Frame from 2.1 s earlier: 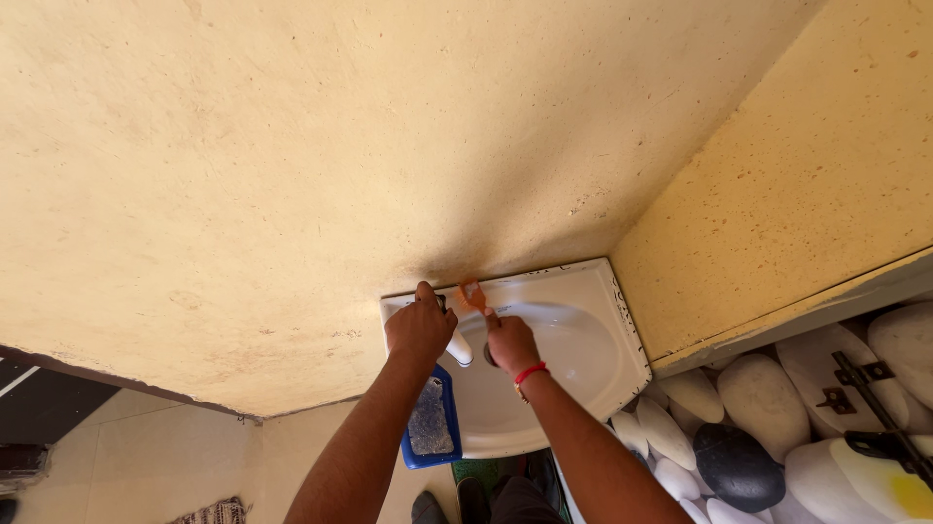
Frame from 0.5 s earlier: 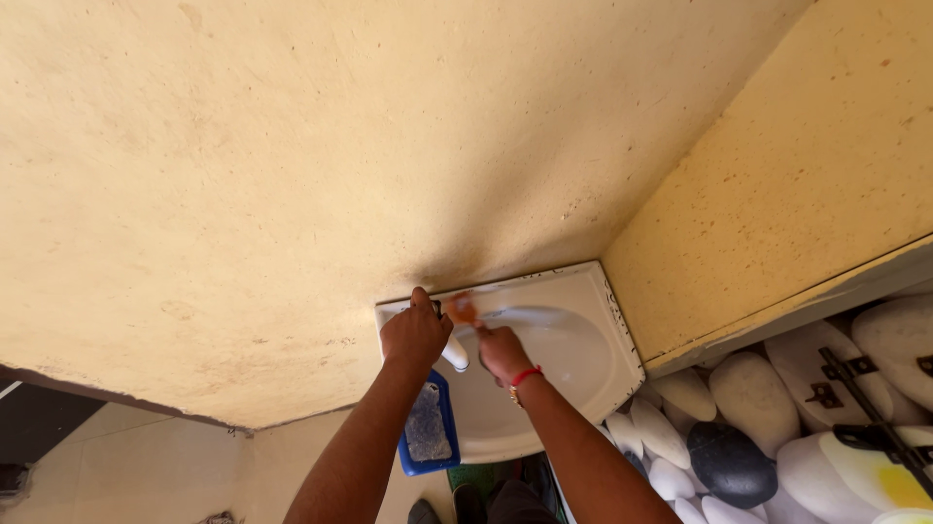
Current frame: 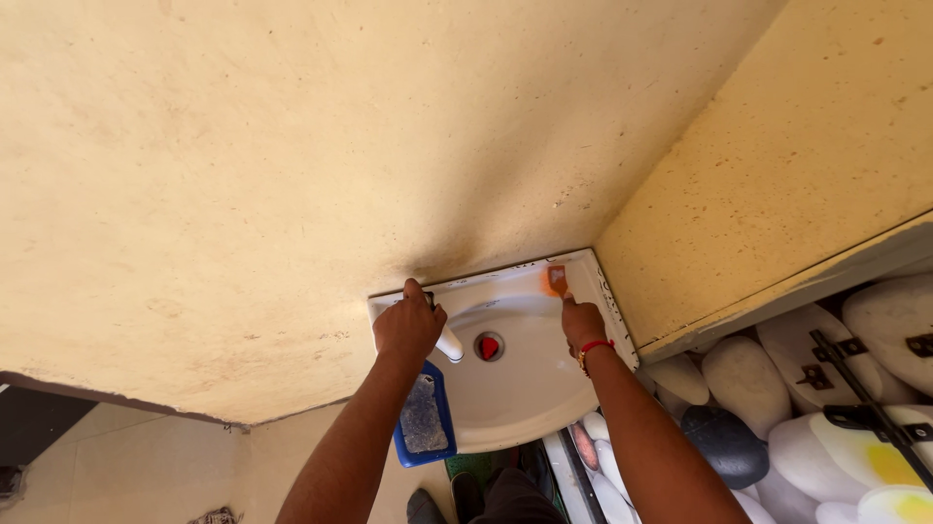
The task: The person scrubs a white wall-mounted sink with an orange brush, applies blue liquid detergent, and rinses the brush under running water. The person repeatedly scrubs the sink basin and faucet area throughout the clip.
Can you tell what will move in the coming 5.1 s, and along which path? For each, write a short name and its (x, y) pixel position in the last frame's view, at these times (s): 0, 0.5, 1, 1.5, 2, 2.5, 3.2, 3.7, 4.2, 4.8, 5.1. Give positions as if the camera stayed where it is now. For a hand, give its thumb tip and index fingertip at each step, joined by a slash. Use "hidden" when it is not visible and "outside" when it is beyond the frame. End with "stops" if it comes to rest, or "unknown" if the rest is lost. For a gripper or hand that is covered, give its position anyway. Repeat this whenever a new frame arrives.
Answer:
orange scrub brush: (560, 287) (465, 302) (527, 290) (524, 291) (517, 287) (544, 282) (515, 292) (483, 299) (580, 279) (470, 303) (565, 281)
right hand: (567, 294)/(566, 323) (478, 309)/(488, 341) (534, 296)/(531, 330) (530, 295)/(535, 331) (520, 296)/(523, 322) (547, 287)/(552, 316) (521, 301)/(523, 321) (494, 305)/(498, 337) (582, 288)/(579, 317) (479, 312)/(486, 347) (570, 288)/(571, 321)

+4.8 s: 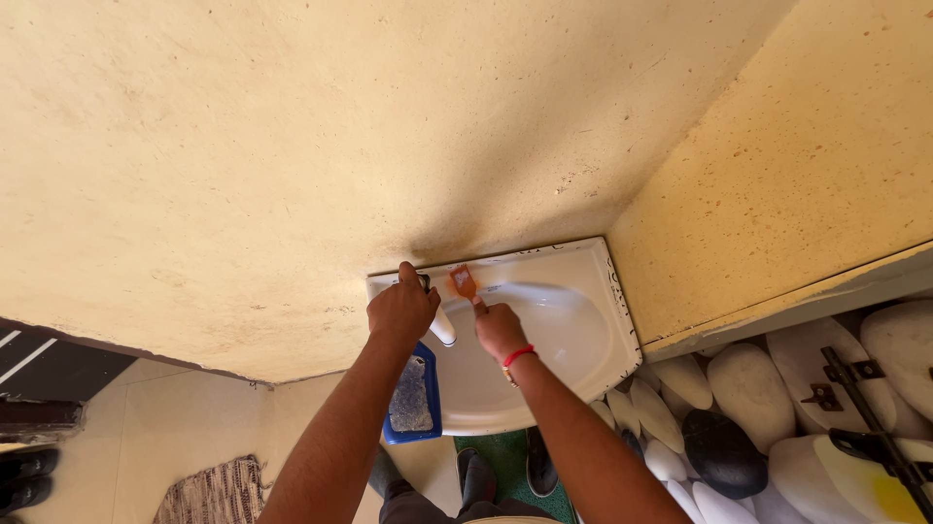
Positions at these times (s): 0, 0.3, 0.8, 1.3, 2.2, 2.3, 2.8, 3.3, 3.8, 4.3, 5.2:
orange scrub brush: (468, 288) (569, 271) (486, 284) (552, 272) (539, 274) (557, 270) (465, 284) (525, 273) (532, 279) (449, 288) (460, 279)
right hand: (476, 298)/(482, 334) (574, 279)/(573, 313) (497, 286)/(501, 316) (558, 279)/(559, 311) (543, 281)/(545, 315) (560, 280)/(557, 314) (474, 294)/(478, 326) (530, 281)/(528, 314) (535, 289)/(537, 314) (459, 293)/(468, 324) (472, 303)/(474, 322)

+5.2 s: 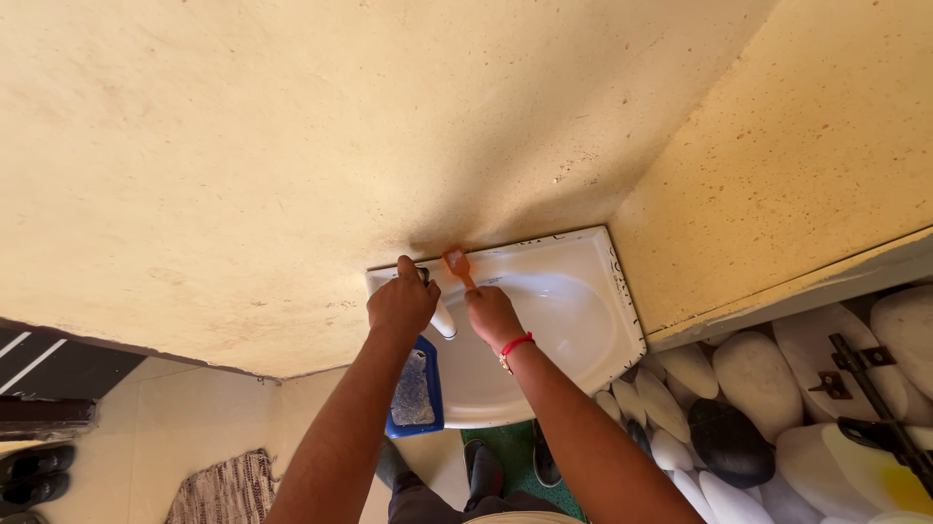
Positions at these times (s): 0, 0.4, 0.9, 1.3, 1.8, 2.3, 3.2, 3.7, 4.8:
orange scrub brush: (462, 269) (529, 256) (559, 261) (480, 272) (562, 257) (465, 284) (463, 276) (542, 265) (448, 281)
right hand: (475, 293)/(477, 313) (532, 277)/(532, 302) (559, 280)/(560, 300) (494, 288)/(497, 306) (562, 276)/(559, 297) (475, 302)/(480, 328) (475, 292)/(482, 322) (543, 281)/(539, 305) (461, 295)/(467, 326)

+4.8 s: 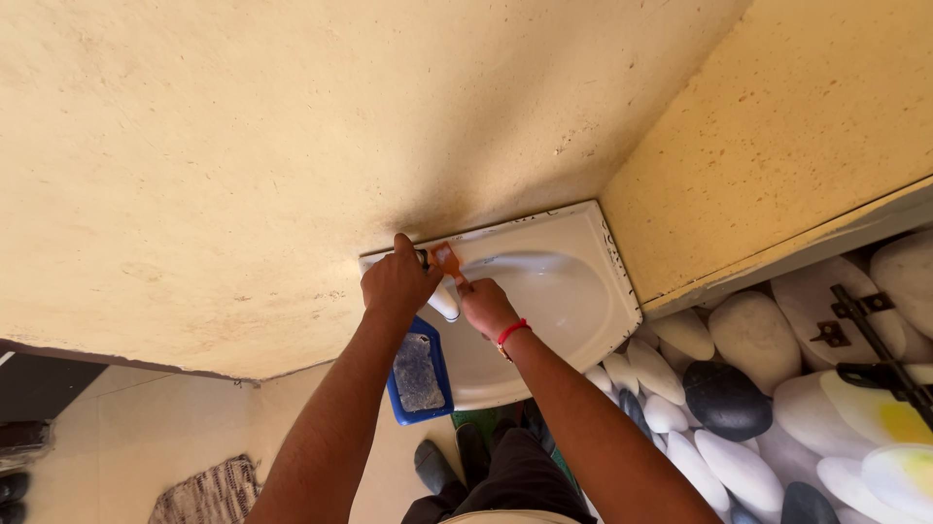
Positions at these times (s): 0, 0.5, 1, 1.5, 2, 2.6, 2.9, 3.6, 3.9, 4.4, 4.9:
orange scrub brush: (450, 265) (559, 236) (472, 258) (592, 237) (501, 259) (531, 272) (495, 280) (621, 233) (622, 234) (539, 271) (538, 298)
blue detergent bottle: (418, 373) (418, 373) (418, 373) (418, 373) (418, 373) (414, 357) (420, 353) (537, 276) (527, 276) (477, 372) (461, 406)
left hand: (433, 269)/(403, 256) (436, 271)/(399, 247) (443, 274)/(406, 258) (433, 271)/(400, 249) (429, 272)/(389, 249) (419, 345)/(375, 363) (423, 342)/(394, 361) (539, 282)/(510, 280) (529, 273)/(508, 262) (490, 346)/(470, 341) (472, 385)/(452, 376)
right hand: (464, 279)/(472, 310) (562, 251)/(558, 272) (486, 273)/(487, 293) (593, 246)/(589, 270) (515, 275)/(517, 284) (548, 284)/(557, 306) (510, 287)/(534, 314) (631, 251)/(637, 285) (631, 252)/(642, 285) (553, 280)/(571, 307) (553, 307)/(570, 337)

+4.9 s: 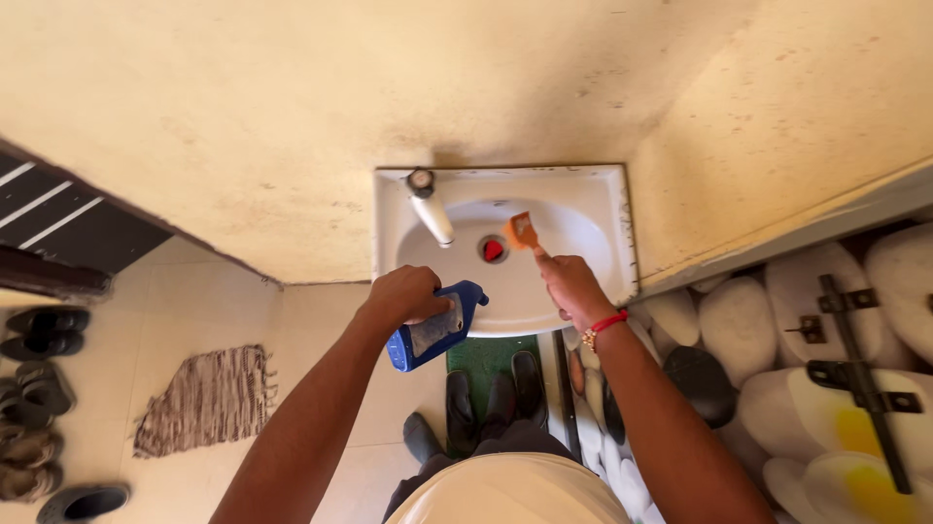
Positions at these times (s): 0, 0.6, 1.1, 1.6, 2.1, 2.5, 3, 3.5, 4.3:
orange scrub brush: (528, 237) (485, 238) (465, 226) (461, 236) (427, 227) (423, 236) (441, 236) (493, 246) (588, 279)
blue detergent bottle: (436, 326) (347, 309) (375, 270) (366, 322) (381, 298) (379, 321) (374, 343) (408, 378) (503, 363)
left hand: (448, 306)/(433, 297) (346, 290)/(329, 289) (371, 253)/(352, 251) (365, 300)/(343, 300) (377, 281)/(355, 277) (381, 302)/(354, 300) (377, 326)/(355, 326) (415, 359)/(400, 358) (519, 351)/(497, 343)
right hand: (540, 248)/(550, 280) (498, 252)/(514, 286) (478, 239)/(493, 275) (473, 247)/(489, 281) (436, 240)/(459, 274) (434, 251)/(453, 286) (451, 249)/(470, 284) (503, 259)/(516, 296) (593, 290)/(596, 325)

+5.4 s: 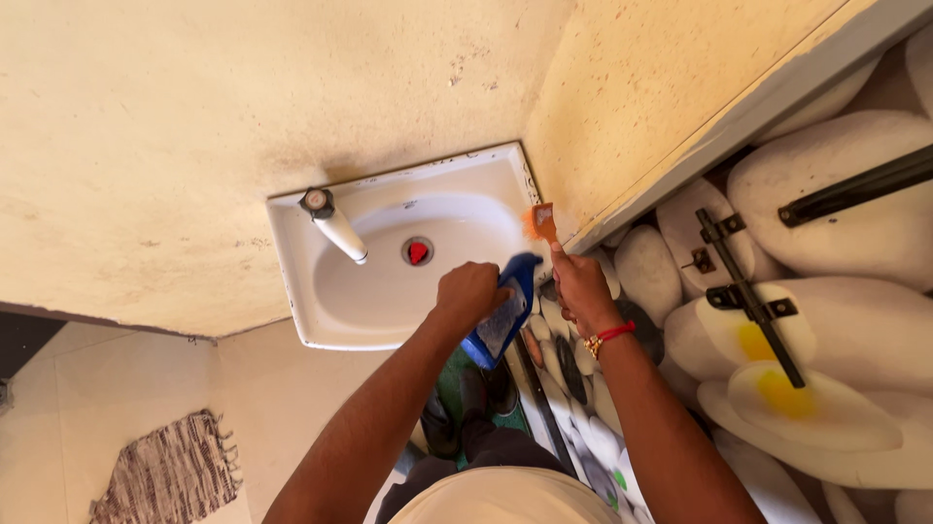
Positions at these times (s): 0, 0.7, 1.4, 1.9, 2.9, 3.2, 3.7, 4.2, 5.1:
orange scrub brush: (547, 230) (553, 194) (524, 194) (466, 218) (446, 223) (458, 227) (473, 222) (474, 216) (448, 237)
blue detergent bottle: (501, 311) (514, 141) (496, 144) stops
small red bottle cap: (417, 252) (417, 252) (417, 252) (417, 252) (413, 240) (416, 226) (443, 169) (450, 163) (434, 175)
left hand: (508, 293)/(488, 289) (504, 151)/(490, 137) (481, 161)/(460, 152) (404, 250)/(400, 250) (418, 250)/(400, 245) (416, 235)/(402, 225) (432, 181)/(426, 165) (438, 174)/(436, 160) (382, 205)/(376, 189)
right hand: (555, 243)/(561, 279) (561, 215)/(563, 249) (534, 212)/(539, 245) (476, 229)/(489, 258) (455, 232)/(472, 259) (466, 237)/(479, 267) (483, 237)/(492, 269) (483, 230)/(494, 260) (456, 251)/(469, 281)

